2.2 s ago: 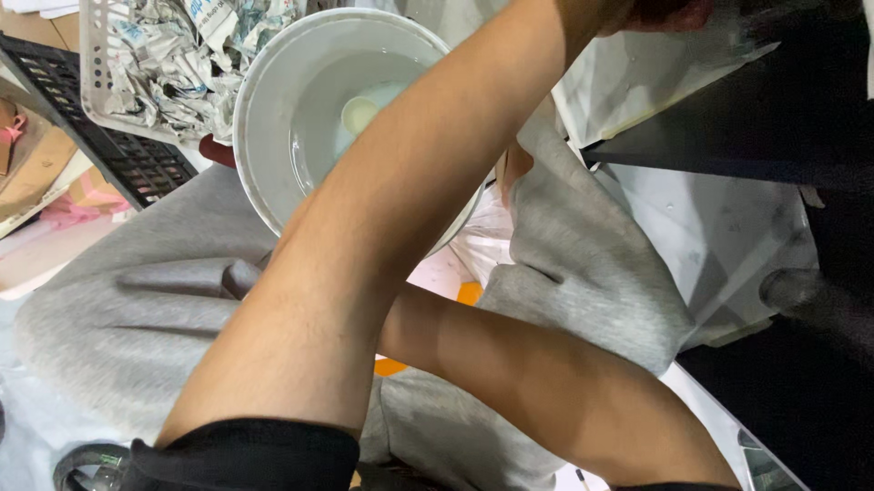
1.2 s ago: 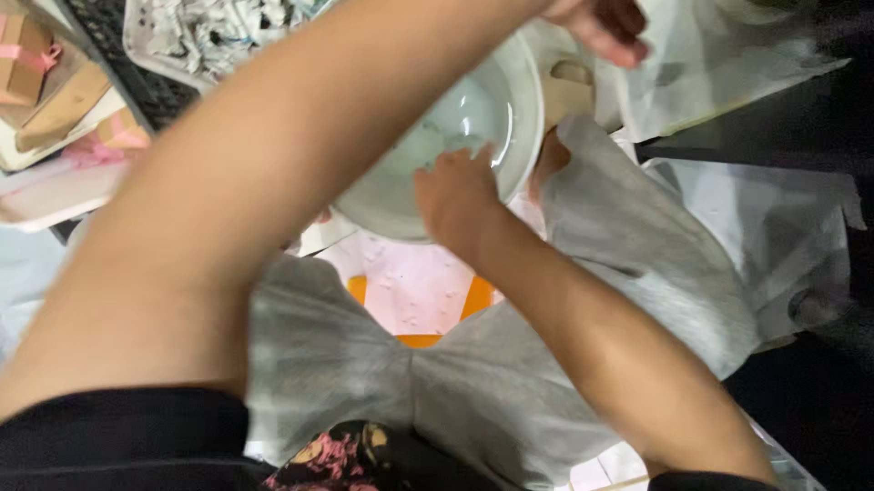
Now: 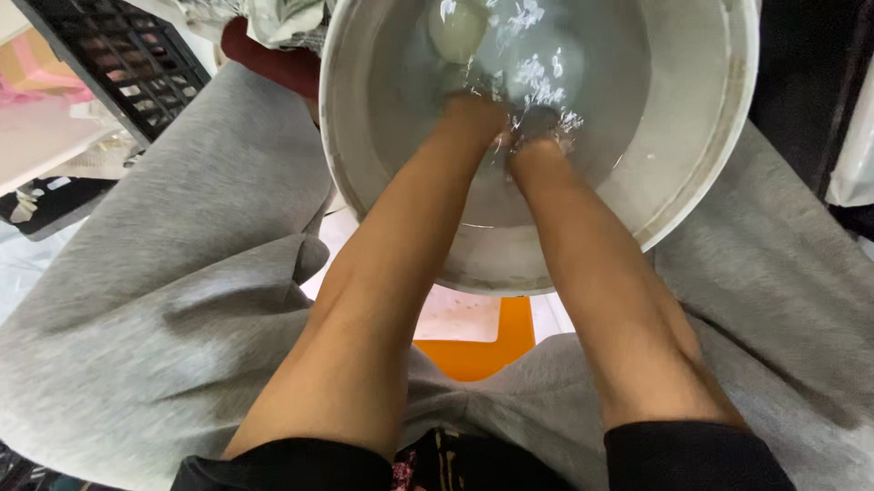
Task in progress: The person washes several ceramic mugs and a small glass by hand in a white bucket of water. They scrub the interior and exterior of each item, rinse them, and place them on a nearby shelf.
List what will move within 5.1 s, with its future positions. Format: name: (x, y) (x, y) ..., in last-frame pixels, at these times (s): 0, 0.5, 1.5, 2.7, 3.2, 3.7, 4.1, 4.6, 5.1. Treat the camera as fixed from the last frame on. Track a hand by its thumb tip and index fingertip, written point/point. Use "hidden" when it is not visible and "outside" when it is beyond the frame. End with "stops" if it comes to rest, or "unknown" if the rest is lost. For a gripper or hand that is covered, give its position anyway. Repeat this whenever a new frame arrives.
striped ceramic cup: (535, 125) (529, 119) (495, 104) (487, 200) (495, 192) (470, 205) (460, 198) (496, 214) (513, 214)
left hand: (491, 125)/(486, 119) (519, 108)/(512, 112) (480, 56)/(477, 68) (472, 180)/(488, 156) (472, 180)/(481, 154) (453, 207)/(467, 178) (449, 213)/(457, 199) (475, 204)/(480, 158) (507, 194)/(501, 209)
right hand: (497, 136)/(503, 121) (499, 136)/(511, 126) (501, 115)/(506, 104) (474, 277)/(487, 266) (476, 262)/(478, 240) (465, 269)/(465, 253) (473, 285)/(478, 190) (475, 281)/(505, 176) (484, 247)/(515, 160)

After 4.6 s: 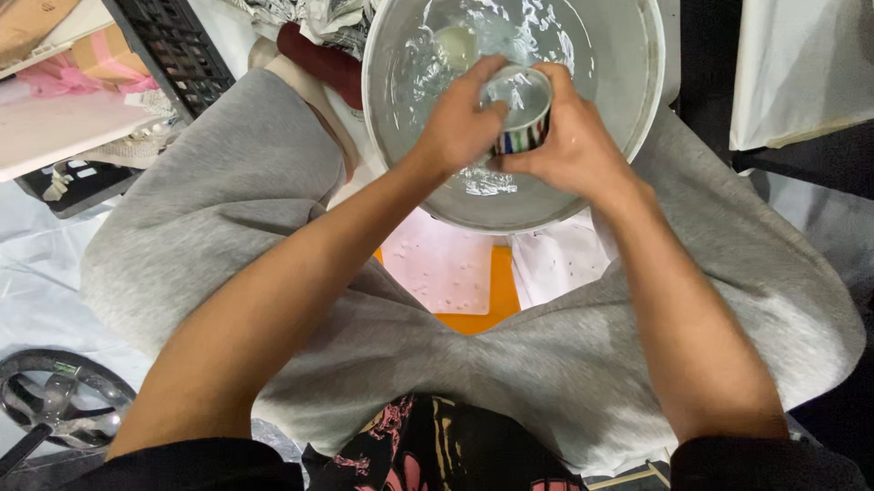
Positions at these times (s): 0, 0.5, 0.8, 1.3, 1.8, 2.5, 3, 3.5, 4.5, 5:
striped ceramic cup: (518, 110) (534, 102) (511, 90) (490, 120) (475, 122) (475, 115) (486, 105) (509, 79) (492, 66) (492, 80)
left hand: (499, 104)/(505, 65) (533, 71)/(523, 101) (490, 17)/(510, 67) (494, 62)/(505, 88) (471, 86)/(472, 104) (455, 111)/(471, 99) (468, 95)/(471, 91) (516, 25)/(533, 26) (458, 7)/(496, 21) (469, 13)/(498, 35)
right hand: (496, 169)/(529, 68) (507, 133)/(538, 57) (559, 60)/(533, 50) (516, 75)/(501, 103) (482, 111)/(475, 114) (458, 165)/(462, 155) (480, 150)/(480, 143) (555, 33)/(526, 65) (502, 73)/(515, 6) (501, 60)/(506, 18)

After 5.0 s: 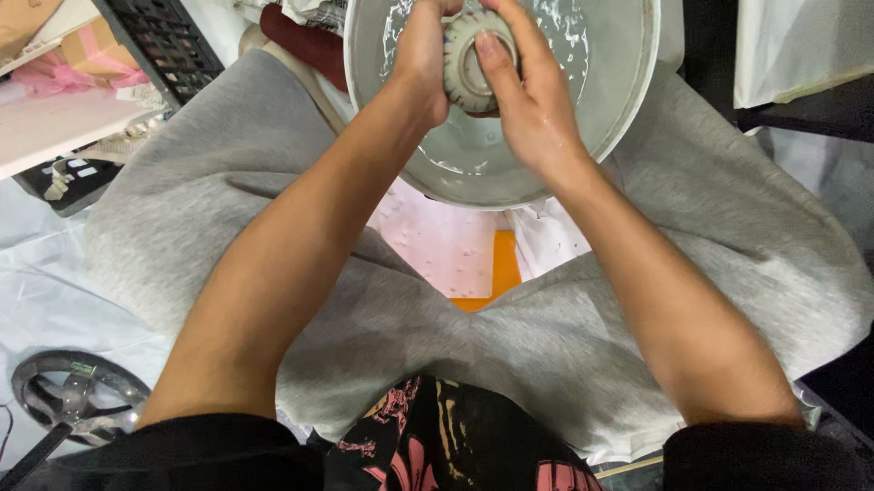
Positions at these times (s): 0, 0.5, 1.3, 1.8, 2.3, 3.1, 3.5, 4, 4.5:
striped ceramic cup: (478, 61) (484, 44) (498, 42) (510, 43) (488, 80) (466, 103) (464, 109) (479, 66) (475, 26)
left hand: outside/(484, 16) outside/(486, 10) outside/(482, 2) outside/(514, 2) (488, 22)/(487, 57) (454, 113)/(434, 101) (446, 121)/(438, 110) (458, 61)/(457, 49) outside
right hand: (480, 38)/outside (467, 69)/outside (490, 41)/outside (538, 11)/outside (489, 68)/(501, 25) (473, 143)/(454, 134) (461, 150)/(461, 137) (481, 120)/(475, 113) (471, 53)/(486, 19)

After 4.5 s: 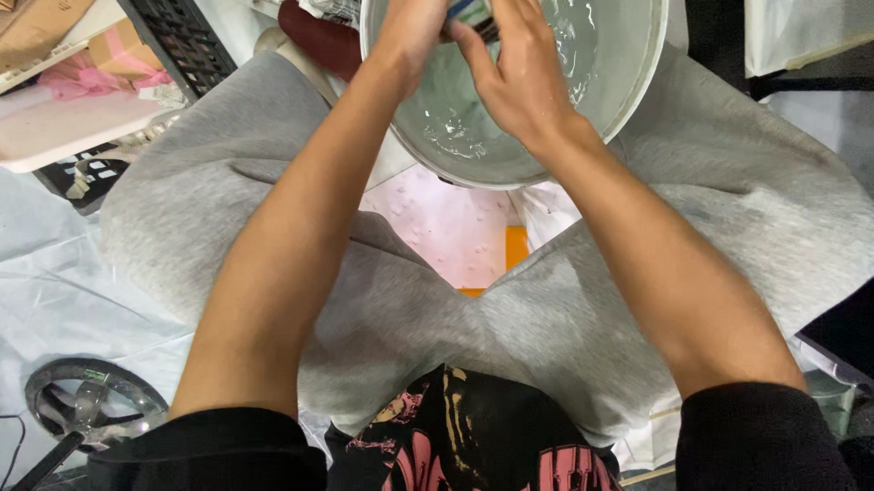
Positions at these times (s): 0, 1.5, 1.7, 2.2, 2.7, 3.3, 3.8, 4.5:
striped ceramic cup: (470, 14) outside (548, 3) (530, 32) (549, 47) (507, 110) (435, 71) (709, 32)
left hand: outside outside (615, 25)/outside outside unknown
right hand: (466, 34)/(478, 1) outside outside/(580, 4) outside (557, 42)/outside (482, 143)/(501, 54) (481, 138)/(496, 22) (403, 159)/(396, 132)

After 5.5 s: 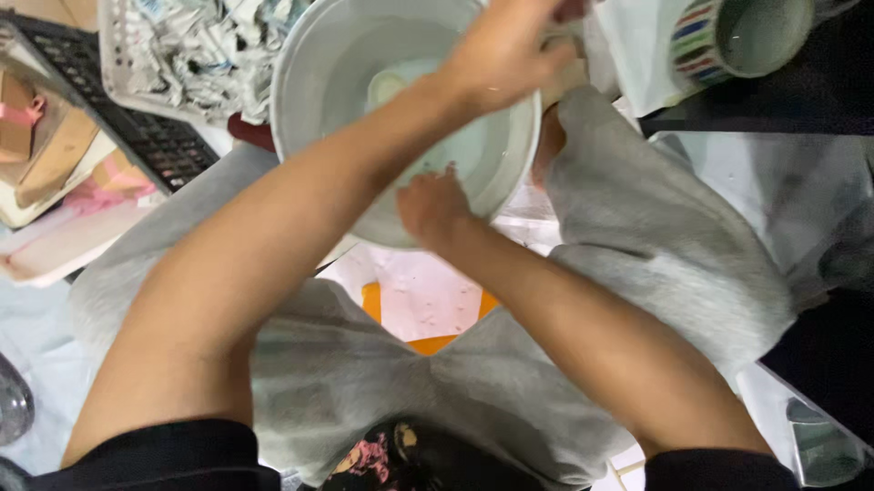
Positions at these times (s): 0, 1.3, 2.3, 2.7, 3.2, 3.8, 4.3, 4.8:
small white mug with blue pattern: (388, 90) (388, 90) (441, 94) (432, 117) (449, 173) (434, 166) (436, 136) (449, 144)
left hand: (566, 49)/(584, 10) (452, 142)/(440, 122) (435, 105)/(445, 88) (433, 144)/(444, 121) (452, 170)/(446, 133) (425, 119)/(422, 134) (423, 108)/(417, 124) (449, 110)/(454, 126)
right hand: (407, 201)/(407, 194) (447, 193)/(448, 175) (468, 162)/(473, 124) (490, 130)/(495, 91) (466, 126)/(454, 116) (456, 128)/(441, 144) (436, 131)/(430, 135) (466, 108)/(456, 133)

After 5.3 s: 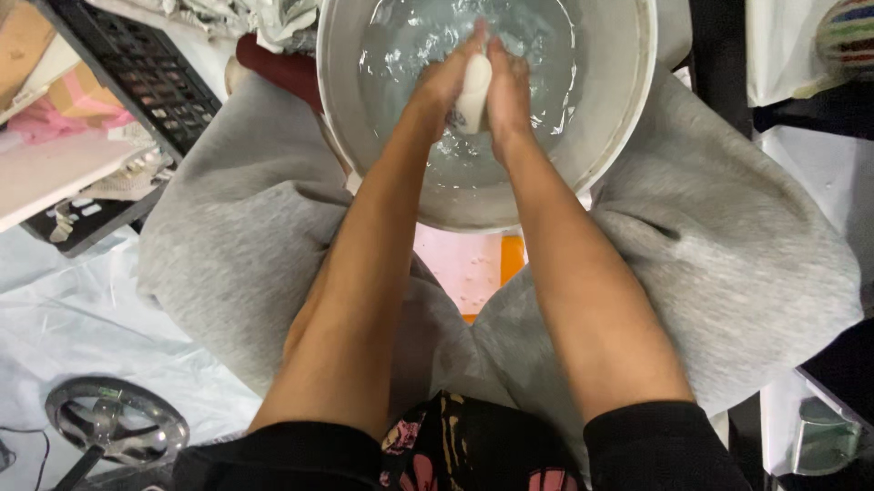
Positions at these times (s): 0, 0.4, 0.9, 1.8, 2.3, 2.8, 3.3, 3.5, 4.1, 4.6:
small white mug with blue pattern: (472, 94) (456, 82) (476, 74) (480, 69) (484, 69) (489, 55) (484, 56) (483, 60) (479, 58) (472, 85)
left hand: (476, 32)/(469, 70) (451, 29)/(447, 51) (478, 45)/(461, 19) (487, 77)/(471, 36) (482, 114)/(474, 30) (484, 97)/(464, 25) (490, 106)/(498, 75) (481, 109)/(487, 92) (477, 109)/(488, 87) (486, 78)/(467, 55)
right hand: (497, 47)/(487, 61) (484, 52)/(463, 57) (508, 23)/(496, 40) (506, 32)/(488, 46) (502, 35)/(480, 50) (518, 32)/(486, 38) (524, 38)/(483, 43) (516, 38)/(477, 51) (513, 40)/(476, 56) (503, 47)/(491, 49)

